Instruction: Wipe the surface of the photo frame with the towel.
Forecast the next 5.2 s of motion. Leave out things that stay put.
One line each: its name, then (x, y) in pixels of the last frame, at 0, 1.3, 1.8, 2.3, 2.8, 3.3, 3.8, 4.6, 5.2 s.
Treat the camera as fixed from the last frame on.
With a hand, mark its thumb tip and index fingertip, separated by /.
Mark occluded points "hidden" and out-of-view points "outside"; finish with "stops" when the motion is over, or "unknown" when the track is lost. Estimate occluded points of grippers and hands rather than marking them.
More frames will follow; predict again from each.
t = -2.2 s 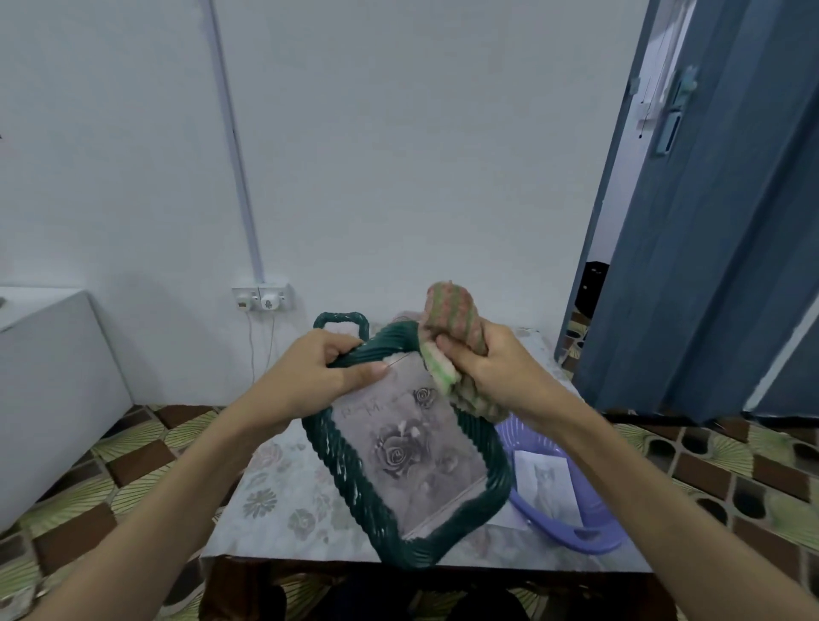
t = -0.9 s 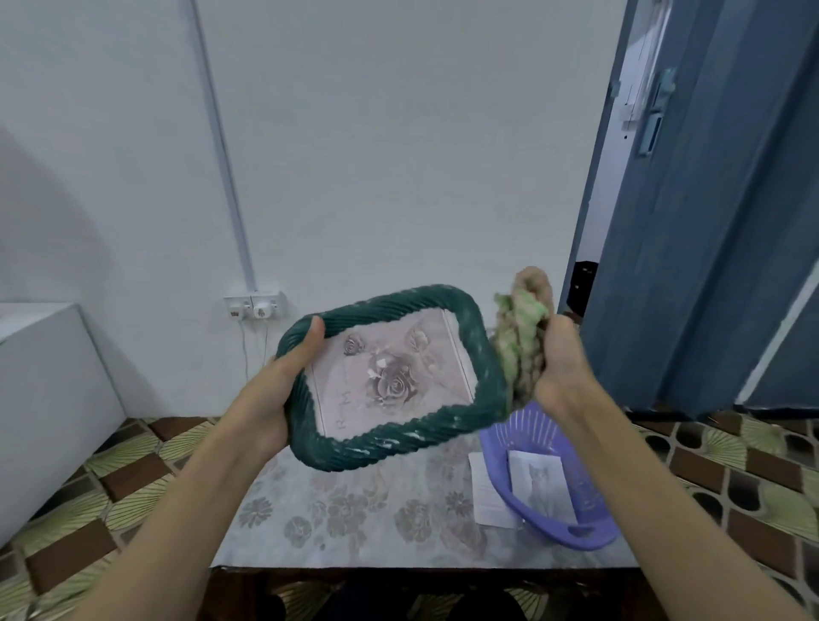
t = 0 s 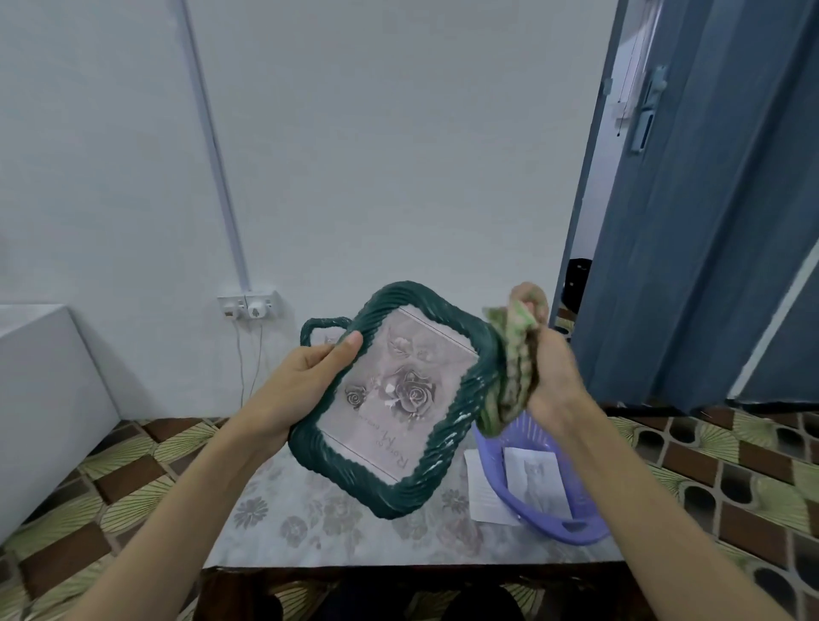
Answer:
green photo frame with rose picture: (395, 397) (400, 362) (429, 350) (417, 363) (426, 367) (424, 375) (419, 363) (414, 354) (408, 364)
green and pink checked towel: (511, 357) (506, 374) (492, 330) (521, 383) (499, 366) (510, 385) (501, 383) (482, 374) (498, 424)
left hand: (362, 337)/(381, 366) (367, 327)/(348, 375) (397, 329)/(363, 381) (379, 328)/(375, 373) (387, 341)/(370, 399) (377, 340)/(389, 368) (372, 337)/(368, 390) (380, 333)/(368, 391) (362, 337)/(371, 371)
right hand: (514, 308)/(483, 313) (509, 332)/(496, 330) (479, 317)/(490, 318) (524, 330)/(502, 339) (503, 334)/(486, 363) (494, 326)/(466, 346) (501, 343)/(488, 361) (474, 379)/(478, 384) (489, 378)/(471, 385)

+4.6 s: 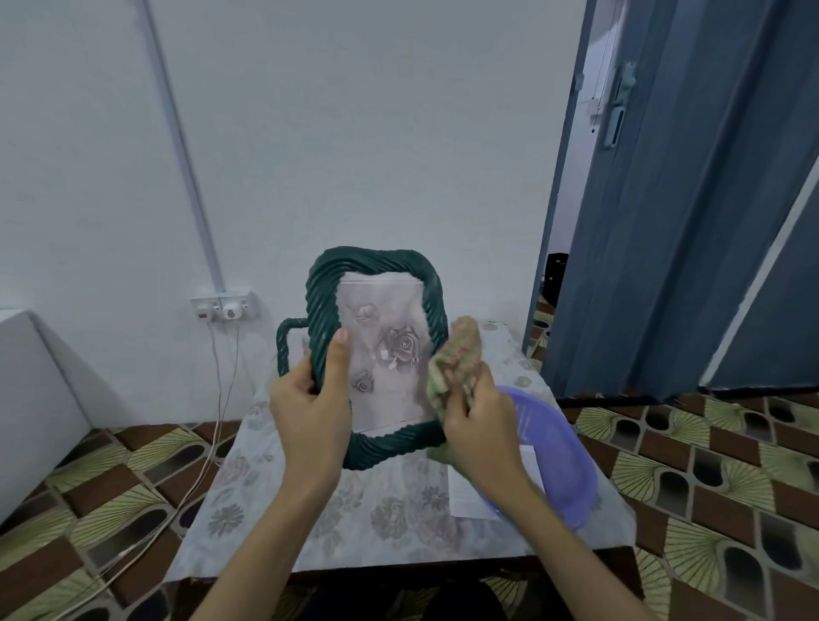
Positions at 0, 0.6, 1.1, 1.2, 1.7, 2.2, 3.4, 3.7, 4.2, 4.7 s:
green photo frame with rose picture: (380, 353) (377, 363) (360, 354) (354, 352) (359, 354) (362, 348) (384, 356) (381, 359) (387, 359) (390, 364)
green and pink checked towel: (453, 371) (471, 421) (448, 403) (443, 402) (448, 406) (487, 423) (444, 356) (471, 386) (463, 382) (455, 385)
left hand: (344, 333)/(333, 393) (328, 337)/(339, 372) (305, 342)/(329, 375) (300, 343)/(323, 379) (306, 342)/(326, 382) (306, 335)/(322, 373) (350, 334)/(338, 399) (333, 331)/(321, 396) (346, 328)/(325, 396) (350, 328)/(343, 389)
right hand: (446, 376)/(449, 381) (461, 374)/(443, 382) (449, 349)/(450, 382) (444, 346)/(437, 375) (438, 362)/(440, 388) (493, 364)/(466, 381) (439, 372)/(444, 362) (449, 349)/(451, 341) (446, 351)/(448, 360) (431, 358)/(442, 358)

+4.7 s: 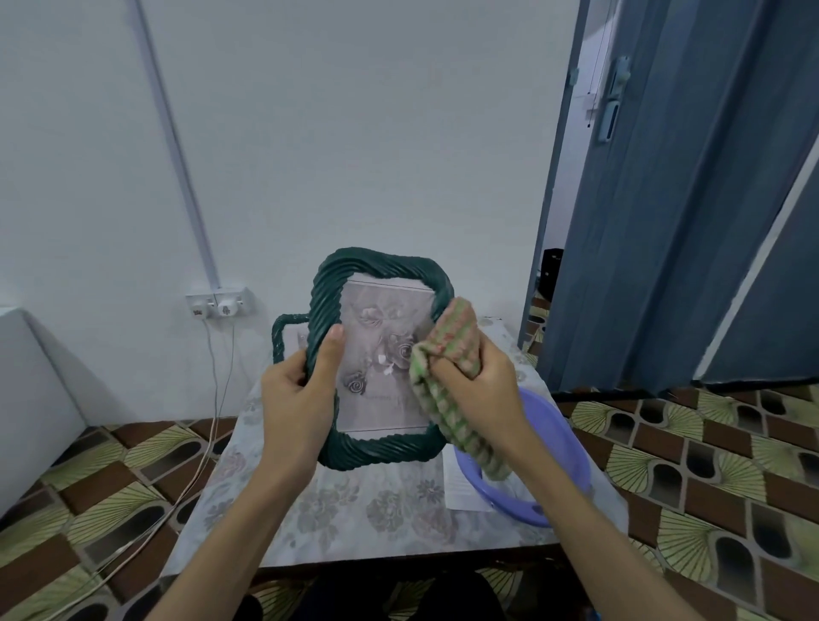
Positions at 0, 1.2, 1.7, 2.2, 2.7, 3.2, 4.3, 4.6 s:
green photo frame with rose picture: (383, 357) (380, 400) (373, 418) (379, 436) (374, 462) (368, 463) (385, 366) (362, 353)
green and pink checked towel: (448, 378) (447, 325) (457, 338) (446, 313) (427, 339) (407, 343) (465, 368) (491, 373)
left hand: (342, 321)/(336, 383) (373, 338)/(323, 389) (367, 363)/(318, 395) (385, 378)/(322, 397) (395, 381)/(323, 398) (393, 394)/(330, 404) (342, 324)/(332, 374) (311, 313)/(321, 358)
right hand: (424, 351)/(435, 351) (424, 325)/(431, 295) (431, 334)/(423, 314) (416, 293)/(421, 290) (410, 337)/(413, 335) (377, 337)/(398, 342) (465, 302)/(460, 337) (504, 314)/(488, 322)

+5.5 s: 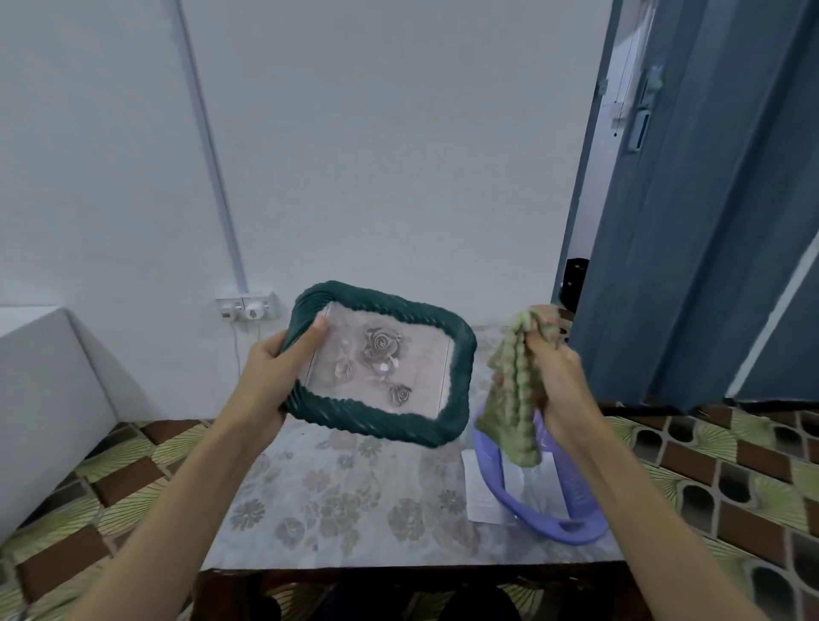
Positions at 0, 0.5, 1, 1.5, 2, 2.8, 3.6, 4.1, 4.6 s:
green photo frame with rose picture: (379, 364) (401, 381) (394, 372) (388, 379) (399, 379) (390, 404) (369, 431) (361, 429) (384, 425)
green and pink checked towel: (517, 387) (496, 384) (448, 338) (424, 394) (429, 368) (431, 384) (428, 419) (388, 442) (333, 436)
left hand: (328, 318)/(341, 330) (329, 325)/(359, 342) (344, 308)/(338, 360) (347, 321)/(326, 376) (360, 312)/(361, 346) (343, 349)/(347, 379) (317, 379)/(321, 421) (307, 369)/(328, 408) (296, 376)/(339, 408)
right hand: (520, 321)/(506, 334) (490, 319)/(484, 352) (450, 336)/(447, 303) (416, 370)/(402, 360) (469, 356)/(455, 320) (432, 394)/(426, 355) (428, 419)/(427, 392) (395, 448)/(383, 422) (328, 441)/(328, 410)

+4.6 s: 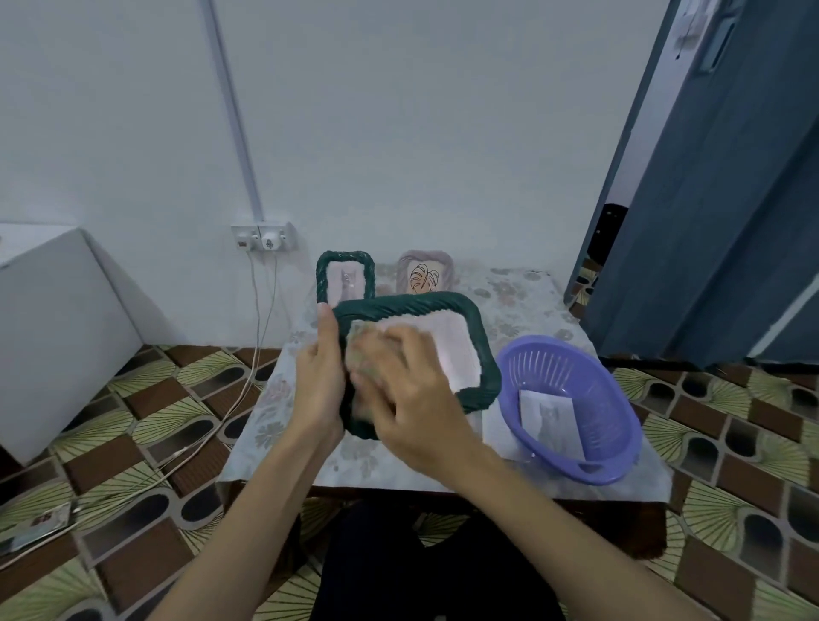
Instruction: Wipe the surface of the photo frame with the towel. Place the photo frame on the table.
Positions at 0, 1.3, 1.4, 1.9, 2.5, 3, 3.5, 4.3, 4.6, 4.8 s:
green photo frame with rose picture: (416, 359) (341, 345) (340, 348) (421, 343) (501, 277) (501, 277) (500, 291) stops
green and pink checked towel: (369, 365) (431, 379) (422, 395) (450, 390) (450, 390) hidden hidden (433, 423) (446, 377) (445, 360)
left hand: (325, 303)/(368, 339) (299, 319)/(315, 334) (311, 330)/(313, 342) (396, 348)/(392, 346) (465, 261)/(485, 274) (472, 273)/(482, 280) (468, 286)/(487, 296) (443, 401)/(434, 398) (451, 346)/(445, 357) (430, 312)/(437, 323)
right hand: (360, 371)/(359, 339) (424, 376)/(431, 369) (424, 382)/(430, 380) (443, 350)/(440, 342) (522, 282)/(523, 267) (516, 283)/(515, 271) (512, 293)/(514, 288) (492, 340)/(491, 337) (466, 367)/(461, 354) (464, 336)/(464, 316)

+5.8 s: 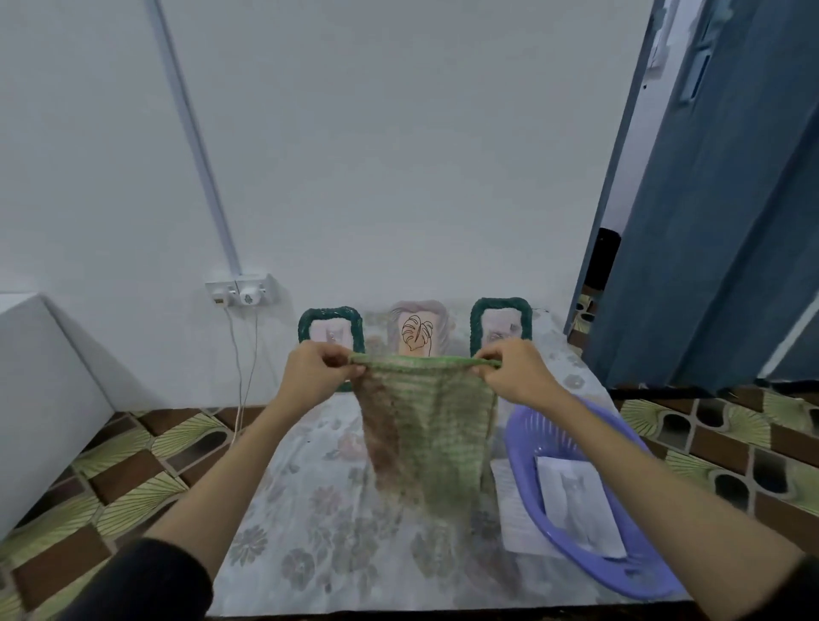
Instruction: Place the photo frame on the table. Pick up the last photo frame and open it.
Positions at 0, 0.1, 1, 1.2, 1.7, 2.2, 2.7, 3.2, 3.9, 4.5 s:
green and pink checked towel: (426, 433) (418, 395) (420, 494) (427, 502) stops
green photo frame with cat picture: (331, 335) (331, 335) (331, 335) (331, 335) (331, 335) (336, 354) (365, 385) (416, 432) (446, 457) (415, 474)
left hand: (362, 367)/(359, 366) (361, 340)/(356, 339) (350, 541)/(367, 538) (333, 477)/(349, 479) (311, 373)/(290, 358) (320, 365)/(307, 347) (329, 397)/(331, 361) (377, 455)/(387, 423) (436, 489)/(431, 446) (389, 511)/(383, 475)
right hand: (471, 366)/(473, 372) (467, 339)/(465, 342) (473, 554)/(463, 538) (440, 512)/(435, 486) (364, 377)/(376, 355) (358, 367)/(359, 357) (447, 356)/(420, 376) (458, 470)/(432, 461) (467, 454)/(464, 445) (416, 459)/(430, 464)

